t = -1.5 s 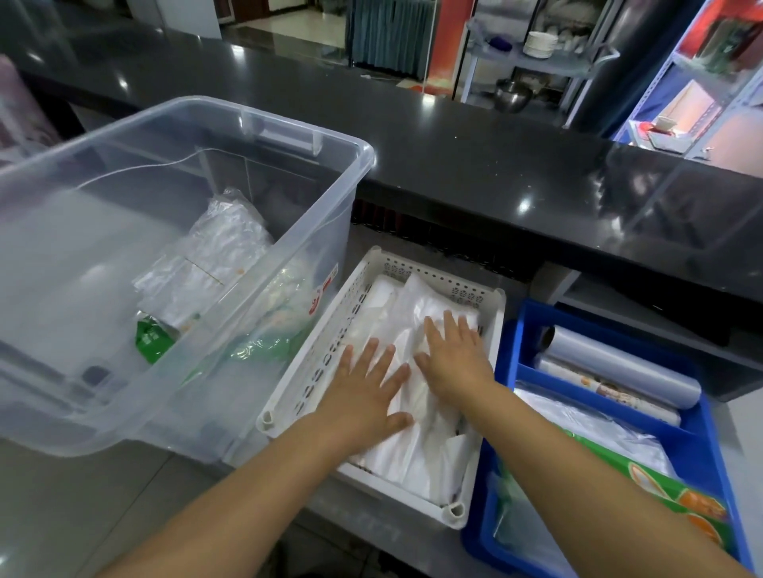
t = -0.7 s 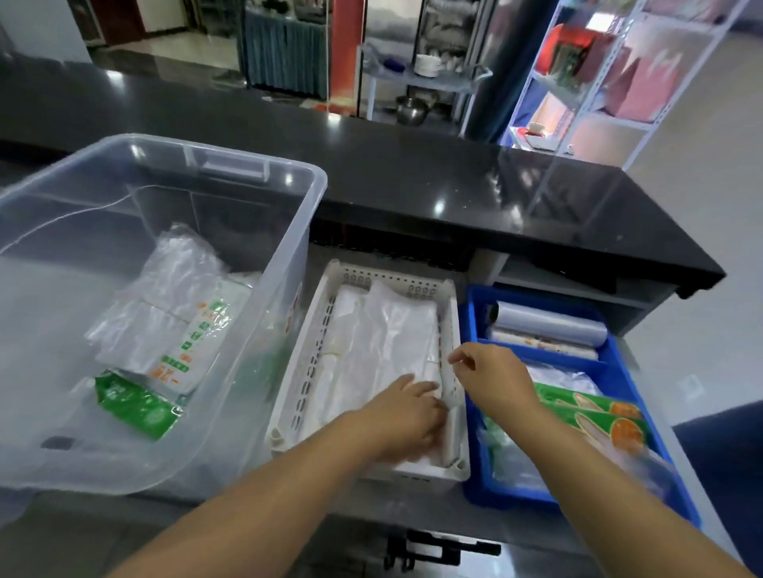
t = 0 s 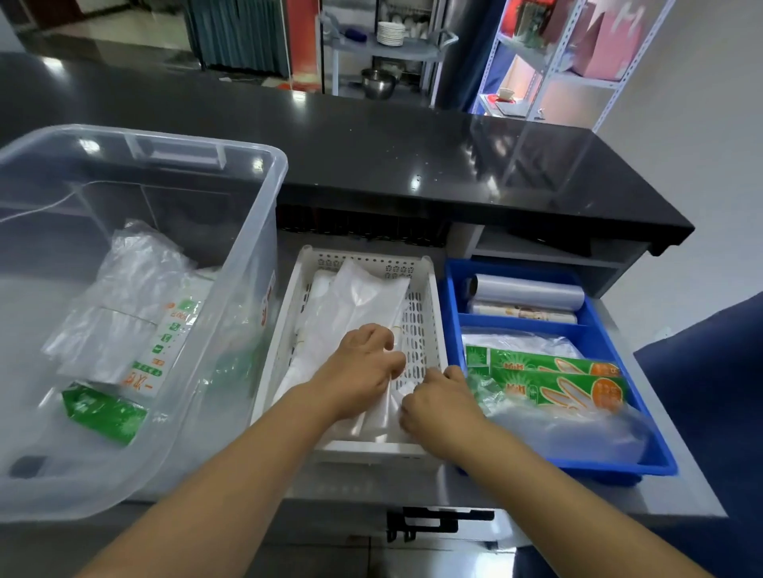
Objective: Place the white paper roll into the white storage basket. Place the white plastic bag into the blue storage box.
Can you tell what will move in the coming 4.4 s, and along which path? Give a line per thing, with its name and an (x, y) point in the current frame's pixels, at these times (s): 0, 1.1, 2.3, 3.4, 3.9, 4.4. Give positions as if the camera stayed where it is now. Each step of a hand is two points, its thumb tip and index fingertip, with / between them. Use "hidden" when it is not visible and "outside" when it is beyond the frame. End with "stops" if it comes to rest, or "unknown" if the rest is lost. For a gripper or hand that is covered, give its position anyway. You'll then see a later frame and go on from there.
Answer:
rubber-banded bundle of white plastic bags: (117, 304) (117, 304) (138, 286) outside outside (2, 157)
stack of long white plastic bags: (352, 340) (379, 360) stops
left hand: (388, 367)/(393, 376) outside outside outside outside outside
right hand: (412, 409)/(417, 411) (131, 215)/(131, 224) (124, 294)/(146, 288) (61, 264)/(124, 262) (125, 280)/(153, 276) (49, 195)/(40, 171)

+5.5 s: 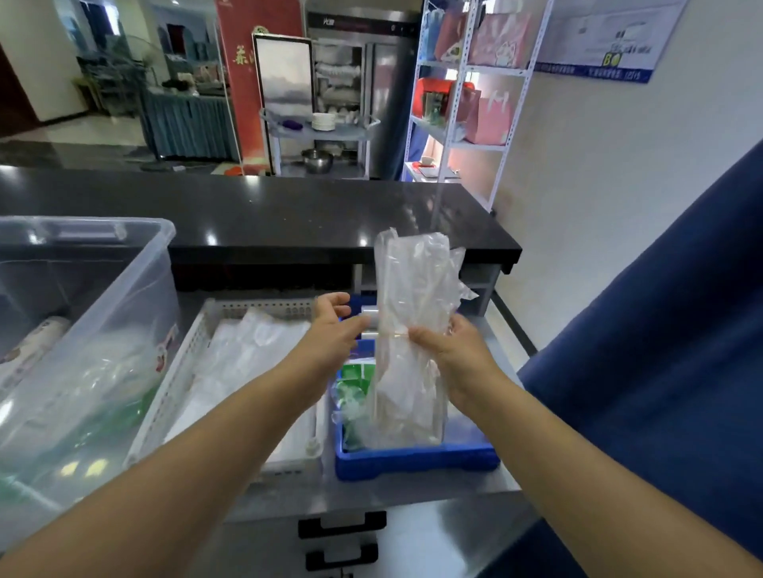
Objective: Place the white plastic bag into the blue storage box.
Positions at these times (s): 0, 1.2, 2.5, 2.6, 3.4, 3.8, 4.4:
rubber-banded bundle of white plastic bags: (411, 336) (468, 285) (404, 285) (387, 306) (379, 341) (380, 343) (420, 327)
folded translucent plastic bags: hidden (415, 365) (322, 273) (316, 271) (320, 265) (339, 270) (417, 279)
left hand: (367, 314)/(351, 296) (382, 374)/(379, 357) (302, 292)/(301, 289) (290, 291)/(291, 284) (302, 289)/(299, 284) (320, 291)/(320, 283) (385, 297)/(388, 294)
right hand: (406, 329)/(414, 313) (466, 305)/(469, 288) (417, 313)/(417, 302) (409, 333)/(401, 322) (403, 356)/(386, 350) (400, 361)/(384, 353) (467, 279)/(462, 271)

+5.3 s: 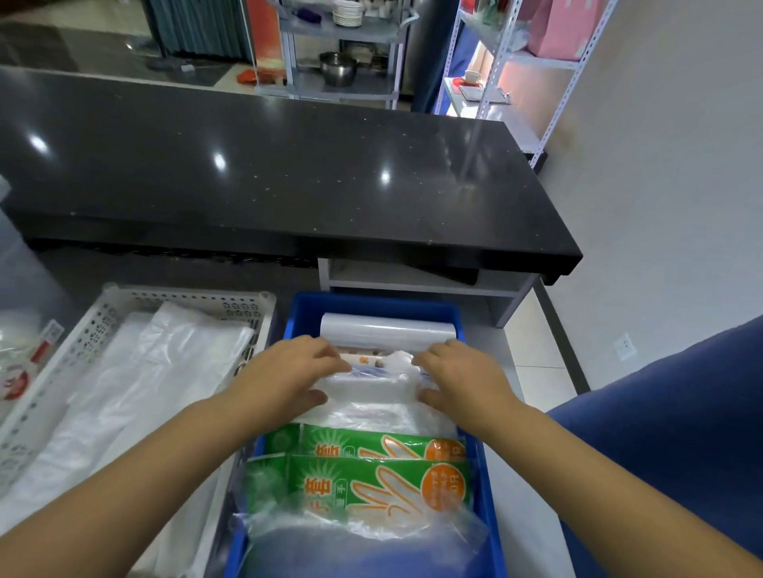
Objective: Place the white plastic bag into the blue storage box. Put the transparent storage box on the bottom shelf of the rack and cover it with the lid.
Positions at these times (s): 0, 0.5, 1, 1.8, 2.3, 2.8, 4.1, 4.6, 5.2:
transparent storage box: (24, 310) (24, 310) (24, 310) (24, 310) (24, 310) (24, 310) outside outside hidden
folded translucent plastic bags: (376, 397) (363, 406) (343, 423) stops
green and orange glove packets: (364, 479) (364, 479) (375, 483) (334, 471) (403, 463) stops
left hand: (330, 395)/(354, 359) (321, 416)/(346, 392) (349, 491)/(365, 431) (227, 554)/(242, 502) outside outside outside unknown
right hand: (413, 389)/(409, 362) (404, 422)/(382, 395) (398, 467)/(385, 439) (361, 494)/(351, 466) outside outside outside unknown

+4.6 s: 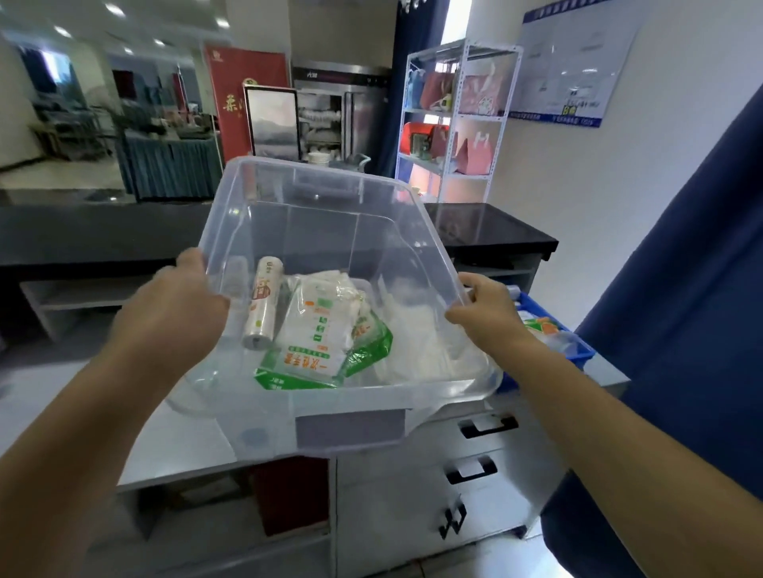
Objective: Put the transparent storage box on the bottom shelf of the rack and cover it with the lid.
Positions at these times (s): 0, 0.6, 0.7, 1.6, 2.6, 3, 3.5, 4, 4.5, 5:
transparent storage box: (334, 310) (575, 344) (606, 346) (648, 301) (576, 318) (549, 312) (507, 299) (474, 283) (440, 273) (403, 262)
left hand: (218, 291)/(205, 262) (578, 324)/(559, 283) (609, 319)/(594, 282) (634, 241)/(623, 232) (590, 265)/(584, 263) (556, 261)/(552, 261) (526, 253)/(516, 252) (486, 240)/(479, 240) (447, 228)/(442, 228) (410, 217)/(405, 218)
right hand: (452, 316)/(444, 298) outside outside outside (669, 265)/(667, 265) (619, 261)/(621, 259) (572, 246)/(570, 244) (526, 233)/(523, 230) (481, 222)/(478, 220) (439, 211)/(436, 209)

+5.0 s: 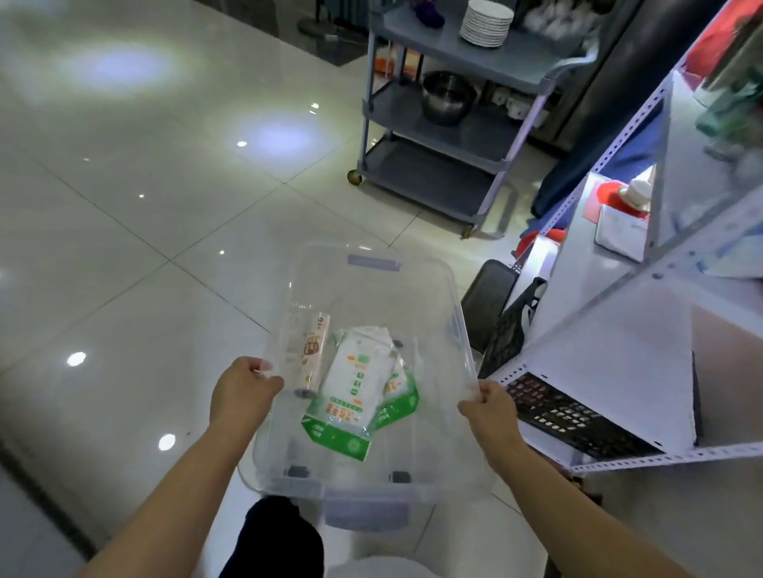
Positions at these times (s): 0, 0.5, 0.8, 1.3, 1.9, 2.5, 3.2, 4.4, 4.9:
transparent storage box: (370, 381) (357, 244) (397, 206) (439, 173) (473, 181) (507, 210) (528, 238) (537, 223) (537, 222)
transparent box lid: hidden hidden hidden (540, 268) (540, 268) (540, 268) (540, 268) (537, 267) (521, 227)
left hand: (277, 379)/(267, 365) (296, 211)/(292, 204) (348, 169)/(347, 164) (407, 134)/(406, 132) (467, 137)/(470, 135) (514, 171)/(516, 171) (545, 198)/(554, 201) (520, 197)/(525, 191) (512, 194)/(524, 199)
right hand: (460, 408)/(464, 390) (418, 275)/(422, 264) (438, 239)/(443, 231) (467, 197)/(473, 192) (478, 196)/(487, 198) (506, 222)/(514, 224) (531, 245)/(534, 251) (536, 265)/(541, 271) (494, 218)/(496, 218)

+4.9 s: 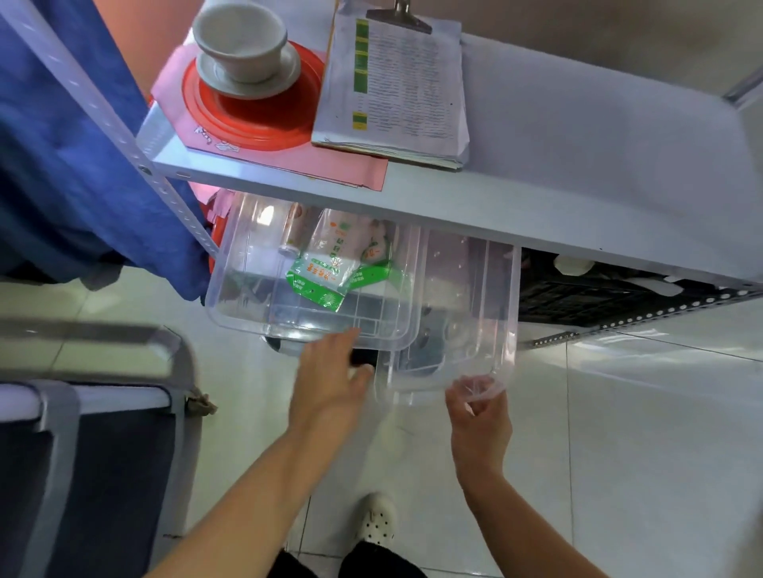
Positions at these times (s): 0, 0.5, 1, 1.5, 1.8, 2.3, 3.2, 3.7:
transparent storage box: (320, 274) (320, 274) (320, 274) (320, 274) (320, 274) (320, 274) (321, 251) (323, 249)
transparent box lid: (453, 316) (433, 337) (379, 408) (343, 374) (314, 330) (304, 276) (315, 238) (319, 234)
left hand: (366, 363)/(360, 325) (447, 443)/(430, 422) (323, 447)/(307, 454) (188, 417)/(185, 429) (178, 387)/(179, 386) (196, 312)/(200, 316) (233, 259)/(225, 257) (240, 237)/(239, 237)
right hand: (451, 390)/(465, 385) (388, 468)/(408, 438) (408, 500)/(416, 481) (433, 473)/(462, 453) (409, 407)/(426, 392) (399, 305)/(418, 289) (396, 283)/(404, 280) (392, 272)/(401, 275)

